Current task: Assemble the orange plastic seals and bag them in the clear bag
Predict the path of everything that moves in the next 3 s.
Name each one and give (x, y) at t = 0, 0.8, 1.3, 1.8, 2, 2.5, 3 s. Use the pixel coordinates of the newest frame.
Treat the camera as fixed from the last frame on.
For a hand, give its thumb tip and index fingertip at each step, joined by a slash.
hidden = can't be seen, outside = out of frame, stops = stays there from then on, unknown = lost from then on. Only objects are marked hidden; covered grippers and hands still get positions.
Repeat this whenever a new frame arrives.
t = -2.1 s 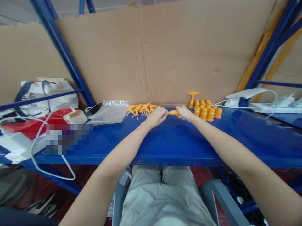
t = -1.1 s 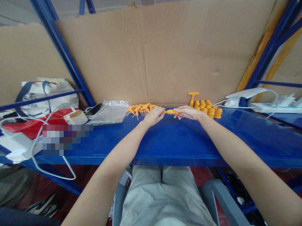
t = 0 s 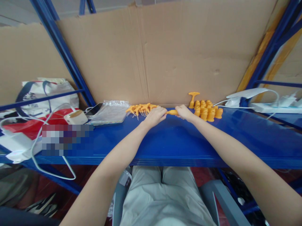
orange T-handle with metal spiral: (166, 112) (167, 113) (167, 113) (165, 114) (166, 115) (166, 106) (185, 94)
orange bell-shaped plastic sleeve: (174, 112) (174, 113) (174, 113) (173, 117) (171, 115) (175, 111) (185, 105)
left hand: (165, 114)/(165, 115) (165, 115)/(166, 115) (165, 114)/(166, 115) (163, 116)/(165, 116) (164, 116)/(167, 116) (163, 110)/(167, 106) (159, 110)/(163, 109)
right hand: (175, 107)/(175, 114) (175, 110)/(175, 115) (175, 110)/(175, 115) (166, 113)/(169, 117) (167, 117)/(167, 117) (172, 111)/(172, 111) (183, 101)/(184, 102)

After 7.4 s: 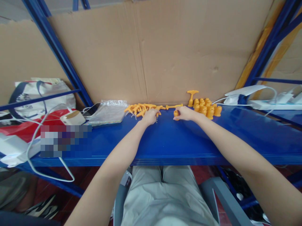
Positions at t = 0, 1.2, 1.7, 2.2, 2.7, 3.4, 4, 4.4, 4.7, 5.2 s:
orange bell-shaped plastic sleeve: (176, 115) (173, 116) (171, 115) (172, 113) stops
left hand: (154, 115)/(160, 114) (158, 119)/(155, 118) (158, 118)/(160, 115) (159, 115)/(159, 113) (158, 115)/(159, 114) (160, 114)/(158, 112) stops
right hand: (174, 118)/(176, 116) (175, 119)/(172, 117) (173, 116)/(169, 114) (172, 115)/(168, 112) (173, 115)/(170, 110) (171, 113)/(172, 109) (170, 112)/(171, 110) (170, 108)/(171, 112) (170, 113)/(174, 111) (171, 106)/(175, 115)

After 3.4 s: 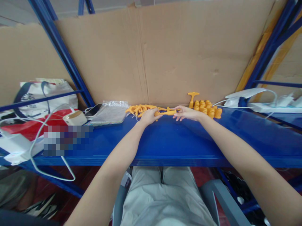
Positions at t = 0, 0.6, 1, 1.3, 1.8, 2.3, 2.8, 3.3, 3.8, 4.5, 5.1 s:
orange T-handle with metal spiral: (169, 109) (169, 109) (169, 109) (169, 109) (169, 109) (169, 109) (169, 109) (169, 109) (169, 109) (169, 109) (182, 107)
orange bell-shaped plastic sleeve: (179, 108) (179, 108) (179, 108) (179, 108) (179, 108) (179, 108) (179, 108) (179, 108) (179, 108) (178, 109) (187, 110)
right hand: (172, 114)/(172, 111) (171, 113)/(171, 111) (170, 109)/(172, 114) (171, 114)/(174, 112) (172, 107)/(175, 116) (172, 114)/(174, 114) (172, 109)/(177, 116) (174, 107)/(175, 115) (181, 106)/(181, 109) (182, 111)/(179, 106) (186, 109)/(189, 106)

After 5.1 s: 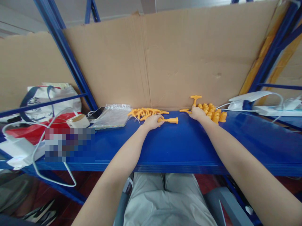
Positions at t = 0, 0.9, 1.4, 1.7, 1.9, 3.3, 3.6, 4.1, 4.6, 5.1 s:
orange T-handle with metal spiral: (161, 120) (161, 120) (159, 116) (161, 116) (164, 111) (176, 111) stops
orange bell-shaped plastic sleeve: (173, 120) (173, 120) (168, 118) (170, 118) (174, 115) (178, 115) stops
left hand: (163, 121)/(163, 119) (163, 120)/(163, 120) (158, 117)/(158, 114) (157, 116)/(159, 111) (157, 117)/(159, 110) (157, 121)/(160, 119) (158, 121)/(159, 119) (156, 120)/(160, 118) (156, 121)/(160, 118) (155, 120)/(157, 116)
right hand: (188, 112)/(192, 109) (183, 111)/(185, 108) (171, 117)/(170, 115) (173, 122)/(171, 119) (176, 119)/(177, 119) (176, 115)/(182, 111) (176, 115)/(179, 113) (188, 112)/(188, 110) (187, 111)/(188, 110) (197, 109)/(197, 109)

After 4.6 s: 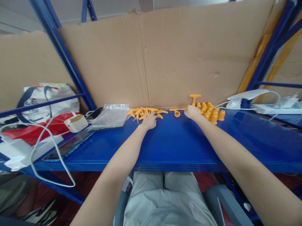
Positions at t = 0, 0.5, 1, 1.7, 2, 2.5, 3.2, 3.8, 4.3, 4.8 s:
orange T-handle with metal spiral: (163, 112) (163, 112) (163, 112) (163, 112) (163, 112) (163, 112) (163, 112) (163, 116) (164, 121) (163, 118)
orange bell-shaped plastic sleeve: (199, 116) (199, 116) (197, 114) (190, 118) (184, 118) (170, 120) (167, 118) (171, 120) (174, 119) (179, 118)
left hand: (155, 120)/(159, 117) (154, 119)/(156, 116) (155, 119)/(159, 116) (158, 120)/(162, 116) (159, 121)/(165, 116) (158, 120)/(163, 118) (158, 120)/(163, 118) (158, 120)/(164, 117) (162, 121)/(164, 122) (159, 118)/(162, 119)
right hand: (186, 110)/(187, 109) (195, 108)/(196, 108) (198, 112)/(195, 109) (189, 116)/(187, 115) (182, 120)/(182, 118) (166, 123)/(166, 119) (164, 122)/(165, 120) (171, 124)/(170, 125) (177, 122)/(174, 122) (184, 120)/(179, 119)

